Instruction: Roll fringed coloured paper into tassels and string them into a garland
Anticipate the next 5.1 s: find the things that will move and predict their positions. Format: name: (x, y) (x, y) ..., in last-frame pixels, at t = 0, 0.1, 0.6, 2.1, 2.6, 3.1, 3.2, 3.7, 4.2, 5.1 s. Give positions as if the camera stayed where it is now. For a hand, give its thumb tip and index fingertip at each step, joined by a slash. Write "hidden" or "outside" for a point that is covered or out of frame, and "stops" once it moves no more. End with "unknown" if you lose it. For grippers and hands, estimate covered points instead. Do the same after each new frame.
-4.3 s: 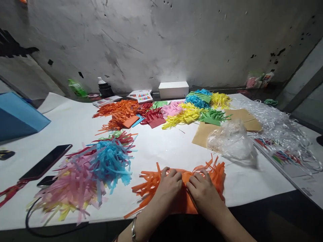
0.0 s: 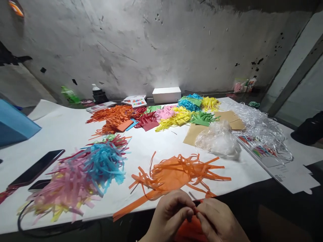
orange fringed paper tassel: (193, 225) (192, 226) (197, 222) (194, 222) (189, 218) (112, 163) (101, 155) stops
orange fringed paper tassel: (172, 175) (172, 175) (172, 175) (172, 175) (172, 175) (170, 179) (171, 178) (172, 173) (184, 171) (176, 183)
left hand: (195, 209)/(196, 213) (195, 213)/(196, 216) (198, 215)/(198, 221) (195, 210)/(195, 214) (182, 220)/(182, 222) unknown
right hand: (200, 214)/(197, 223) (200, 215)/(197, 224) (203, 220)/(201, 233) (202, 214)/(198, 221) unknown

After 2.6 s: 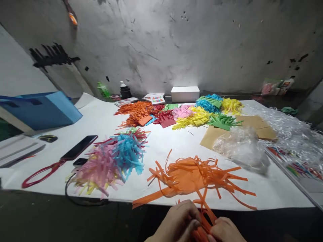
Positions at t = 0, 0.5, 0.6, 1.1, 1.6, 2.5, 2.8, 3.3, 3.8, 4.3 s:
orange fringed paper tassel: (203, 223) (134, 153) (125, 144) stops
orange fringed paper tassel: (188, 175) (185, 179) (186, 178) (187, 173) (201, 174) (191, 184) (192, 183) (192, 180) (193, 181) (193, 187)

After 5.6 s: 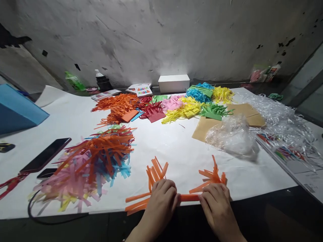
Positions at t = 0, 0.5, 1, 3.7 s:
orange fringed paper tassel: (189, 198) (189, 201) (190, 198) (211, 201)
left hand: (177, 192)/(177, 199) (182, 201)/(182, 206) (179, 195)/(181, 199) (229, 195)/(218, 191)
right hand: (204, 195)/(200, 201) (202, 203)/(197, 204) (201, 194)/(197, 197) (234, 198)/(223, 200)

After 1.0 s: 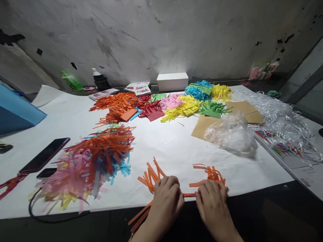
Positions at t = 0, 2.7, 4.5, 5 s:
orange fringed paper tassel: (189, 195) (210, 197) (139, 160) (95, 142)
left hand: (178, 191)/(181, 195) (227, 190)/(216, 187) (90, 149)/(95, 146) (178, 157)/(178, 139)
right hand: (200, 190)/(196, 194) (231, 193)/(221, 195) unknown

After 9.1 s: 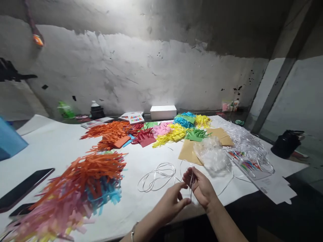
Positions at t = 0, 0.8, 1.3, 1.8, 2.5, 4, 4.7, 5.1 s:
white string: (164, 177) (155, 177) (157, 178) (159, 180) (159, 186) (158, 183) (157, 191) (161, 186)
thin metal needle: (171, 149) (171, 149) (171, 149) (168, 176) (159, 224) hidden (133, 199) (134, 194)
left hand: (187, 196)/(188, 188) (137, 175)/(137, 181) unknown
right hand: (192, 166)/(190, 170) (208, 161)/(204, 159) (168, 151)/(169, 148) (170, 178)/(171, 182) (161, 230)/(162, 240) outside/(152, 214) (197, 190)/(195, 185) (152, 211)/(149, 220)

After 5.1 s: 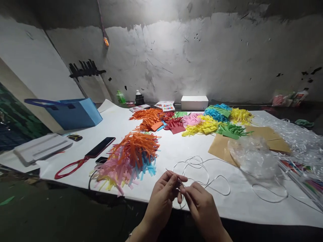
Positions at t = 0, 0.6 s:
right hand: (185, 193)/(181, 199) (191, 199)/(187, 197)

